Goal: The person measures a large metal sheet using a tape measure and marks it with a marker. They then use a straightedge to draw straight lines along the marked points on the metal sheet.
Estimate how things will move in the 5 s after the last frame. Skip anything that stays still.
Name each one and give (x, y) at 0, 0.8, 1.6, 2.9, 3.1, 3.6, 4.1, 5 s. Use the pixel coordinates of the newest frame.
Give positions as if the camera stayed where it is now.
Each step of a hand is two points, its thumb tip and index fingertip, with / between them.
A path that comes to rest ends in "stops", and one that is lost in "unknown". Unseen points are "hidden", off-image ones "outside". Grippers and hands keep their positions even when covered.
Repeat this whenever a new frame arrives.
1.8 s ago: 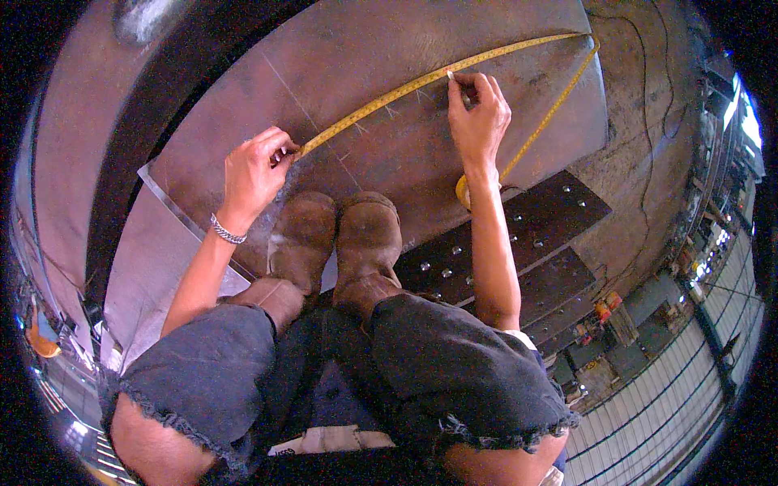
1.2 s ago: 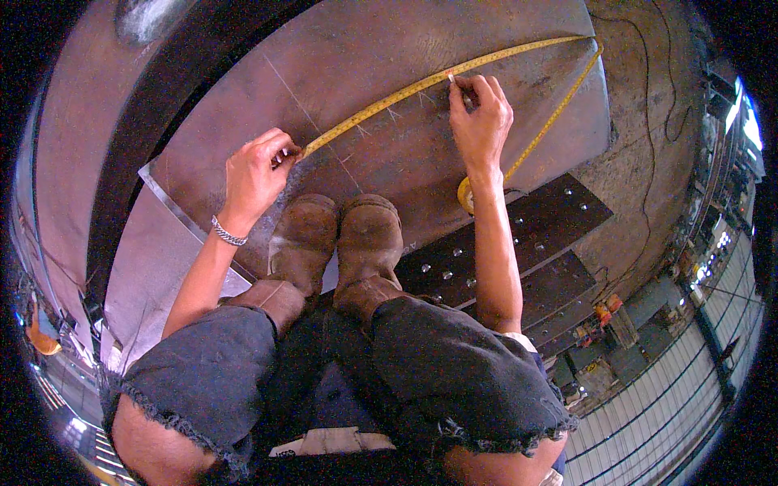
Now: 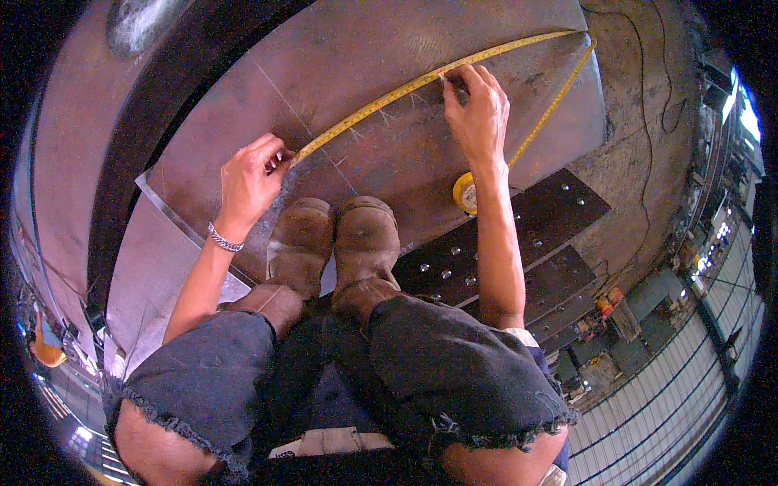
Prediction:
yellow tape measure: (466, 193) (470, 195) (450, 189) (474, 192) stops
white chalk marker: (444, 79) (495, 94) (473, 89) (502, 104) (503, 103) (502, 98) (487, 78) (473, 73)
right hand: (450, 80)/(455, 73) (493, 98)/(505, 87) (472, 91)/(480, 89) (493, 97)/(498, 99) (493, 96)/(498, 97) (499, 93)/(507, 91) (485, 76)/(492, 79) (477, 76)/(481, 69)

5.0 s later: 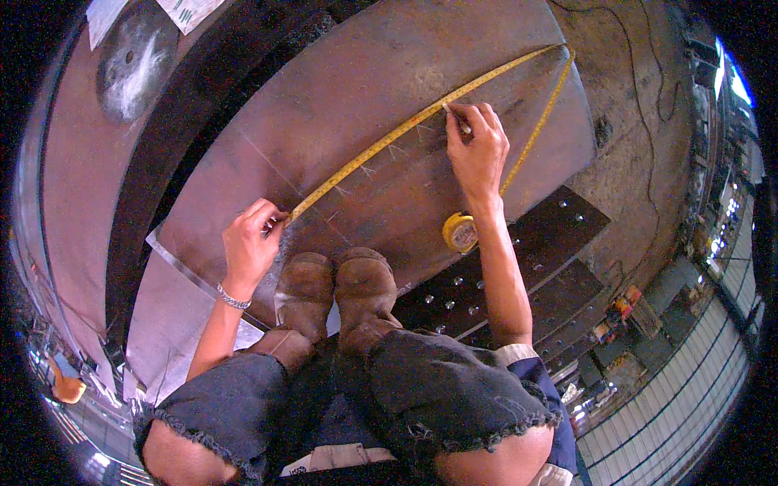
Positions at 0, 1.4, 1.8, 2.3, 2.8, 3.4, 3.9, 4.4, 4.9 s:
white chalk marker: (450, 112) (450, 110) (485, 107) (478, 125) (477, 122) (478, 98) stops
right hand: (454, 115)/(458, 107) (456, 115)/(460, 107) (490, 118)/(492, 110) (482, 126)/(488, 119) (480, 126)/(487, 119) (482, 103)/(488, 99) (476, 97)/(483, 94) stops

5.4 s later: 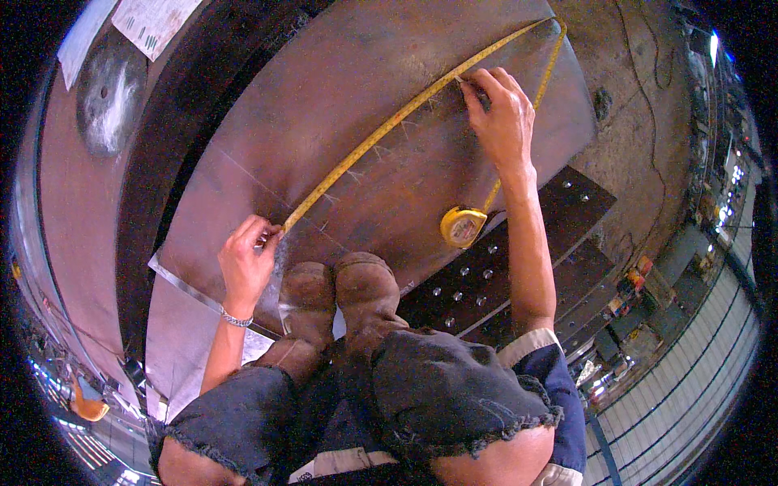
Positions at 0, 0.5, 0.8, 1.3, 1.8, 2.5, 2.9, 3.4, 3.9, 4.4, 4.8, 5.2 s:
white chalk marker: (462, 81) (461, 78) (525, 98) (520, 151) (459, 186) (438, 196) (430, 196) (427, 199) (421, 201) (422, 201) (417, 200) (414, 199)
left hand: (278, 233)/(270, 231) (278, 233)/(270, 231) (279, 232)/(271, 231) (283, 228)/(277, 227) (292, 223)/(283, 221) (294, 220)/(288, 218) (293, 220)/(287, 220) (294, 221)/(285, 220) (292, 222)/(285, 221) (292, 222)/(286, 222) (288, 223)/(282, 223) (286, 225)/(279, 225)
right hand: (466, 85)/(470, 75) (480, 89)/(477, 78) (530, 100)/(537, 91) (519, 153)/(523, 144) (457, 187)/(463, 184) (436, 195)/(444, 194) (425, 196)/(434, 192) (423, 199)/(431, 197) (417, 201)/(427, 196) (416, 202)/(427, 197) (411, 202)/(421, 195) (407, 203)/(419, 195)

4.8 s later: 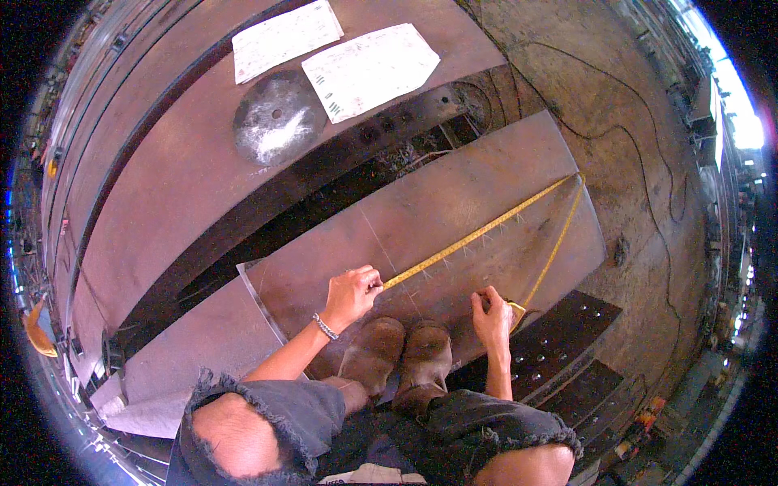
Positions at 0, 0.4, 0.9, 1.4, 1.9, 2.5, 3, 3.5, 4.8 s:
yellow tape measure: (514, 315) (515, 316) (514, 316) (504, 315) (508, 316) (518, 316) (504, 352) (512, 347) (318, 353)
white chalk marker: (478, 295) (476, 293) (478, 292) (505, 294) (527, 308) (522, 314) hidden hidden hidden
left hand: (381, 288)/(376, 287) (379, 288)/(374, 286) (377, 287)/(372, 285) (378, 288)/(371, 285) (381, 288)/(373, 285) (336, 241)/(341, 226) (108, 202)/(106, 193) (128, 208)/(126, 200) (257, 316)/(256, 322)
right hand: (474, 295)/(480, 293) (472, 294)/(479, 292) (475, 293)/(480, 292) (504, 293)/(509, 293) (515, 298)/(538, 300) (498, 313)/(526, 306) (499, 347)/(492, 336) (499, 347)/(507, 324) (323, 348)/(317, 339)

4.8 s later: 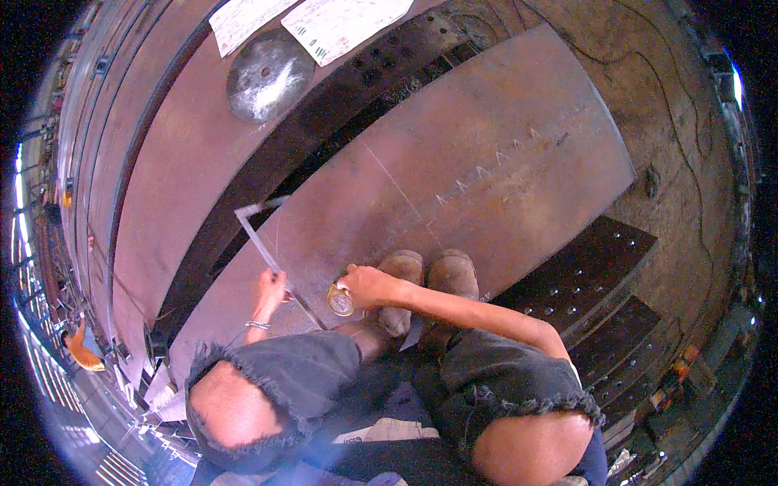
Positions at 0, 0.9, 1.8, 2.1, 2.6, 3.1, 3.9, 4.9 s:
white chalk marker: hidden hidden hidden hidden (542, 277) (519, 297) (524, 286) (527, 283)
L-shaped steel square: (270, 260) outside (445, 149) (414, 160) (421, 175) (416, 175) stops
left hand: (281, 271)/(281, 278) (359, 23)/(356, 42) (351, 136)/(344, 141) (326, 153)/(318, 156) (318, 167)/(315, 157) (319, 174)/(315, 168) stops
right hand: (346, 293)/(341, 285) (374, 195)/(387, 193) (510, 273)/(506, 287) (485, 256)/(495, 259) (535, 264)/(538, 273) (512, 285)/(518, 299) (529, 283)/(528, 284) (526, 280)/(530, 282)

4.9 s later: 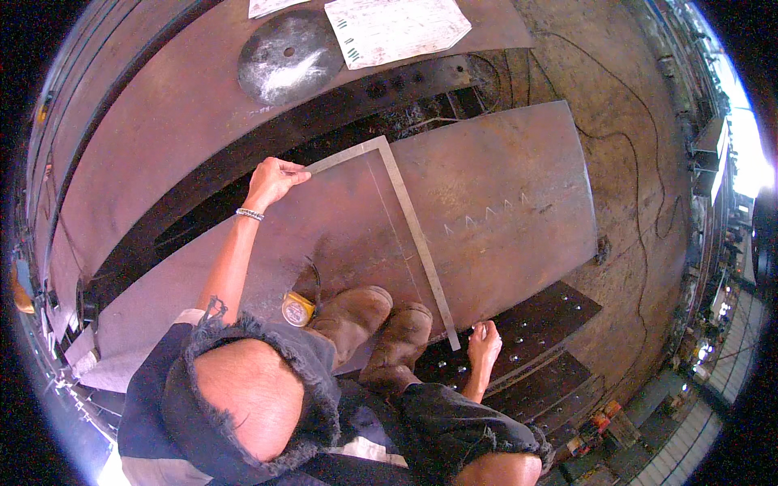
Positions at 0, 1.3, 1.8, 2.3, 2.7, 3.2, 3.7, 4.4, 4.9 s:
white chalk marker: (478, 326) (461, 339) (462, 336) (479, 326) (480, 323) (485, 310) (433, 215) (395, 149) (392, 139)
right hand: (478, 323)/(480, 325) (461, 335)/(464, 335) (462, 331)/(464, 332) (486, 323)/(481, 326) (487, 319)/(485, 321) (486, 314)/(488, 309) (443, 218)/(440, 210) (397, 150)/(401, 149) (394, 150)/(397, 145)

